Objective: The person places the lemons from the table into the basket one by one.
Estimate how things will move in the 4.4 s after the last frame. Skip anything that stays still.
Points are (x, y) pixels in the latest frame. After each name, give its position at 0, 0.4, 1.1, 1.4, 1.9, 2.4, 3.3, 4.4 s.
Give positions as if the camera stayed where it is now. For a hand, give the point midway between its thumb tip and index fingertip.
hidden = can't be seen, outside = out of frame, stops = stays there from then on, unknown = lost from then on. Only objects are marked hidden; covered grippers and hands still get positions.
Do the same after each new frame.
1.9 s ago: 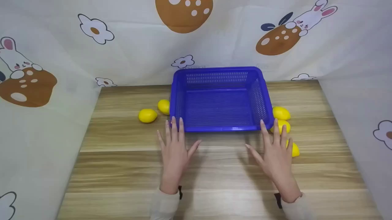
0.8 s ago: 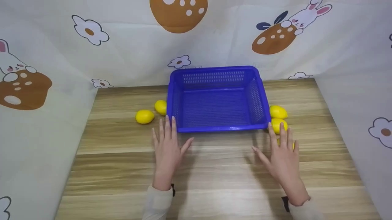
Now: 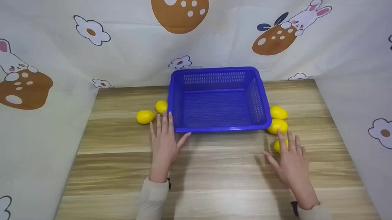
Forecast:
right hand: (269, 143) (273, 143) (276, 142) stops

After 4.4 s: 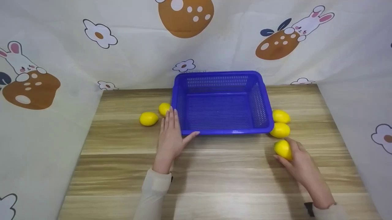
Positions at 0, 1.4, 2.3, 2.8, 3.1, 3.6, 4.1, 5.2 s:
yellow lemon: (284, 149) (282, 144) (278, 136) (275, 132) (273, 129) (269, 124) (267, 120) (264, 113)
right hand: (279, 148) (277, 143) (272, 136) (268, 132) (267, 129) (263, 124) (261, 121) (257, 114)

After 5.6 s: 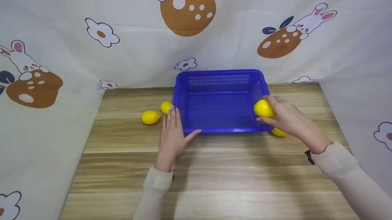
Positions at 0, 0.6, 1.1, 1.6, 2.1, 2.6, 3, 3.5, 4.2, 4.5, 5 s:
yellow lemon: (264, 109) (257, 106) (254, 103) (249, 99) (247, 97) (235, 92) stops
right hand: (258, 112) (250, 107) (248, 105) (243, 100) (241, 98) (242, 99) (244, 101) (248, 104) (253, 109) (257, 111) (260, 113)

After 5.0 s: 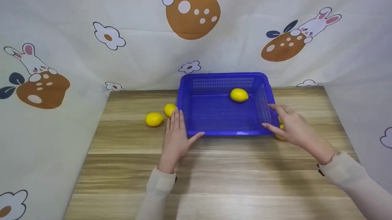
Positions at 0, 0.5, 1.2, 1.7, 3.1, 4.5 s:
right hand: (264, 116) (270, 117) (276, 119) (280, 121) (282, 126) (276, 130)

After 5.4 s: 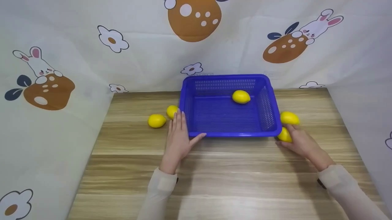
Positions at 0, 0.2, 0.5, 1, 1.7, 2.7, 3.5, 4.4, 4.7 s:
yellow lemon: (285, 134) (285, 134) (286, 134) (288, 135) (290, 135) (294, 133) (294, 129) (291, 124) (291, 123)
right hand: (276, 135) (277, 135) (279, 135) (281, 135) (283, 135) (288, 134) (287, 130) (284, 125) (282, 124)

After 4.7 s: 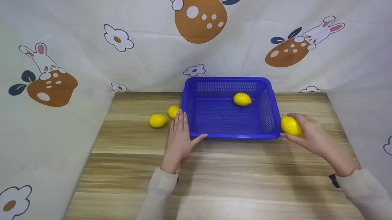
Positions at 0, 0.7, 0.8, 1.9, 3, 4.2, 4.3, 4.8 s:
yellow lemon: (292, 126) (286, 123) (285, 121) (274, 113) (265, 110) (254, 102) (253, 102) (250, 102)
right hand: (282, 127) (277, 123) (276, 122) (266, 115) (256, 112) (246, 104) (245, 104) (242, 104)

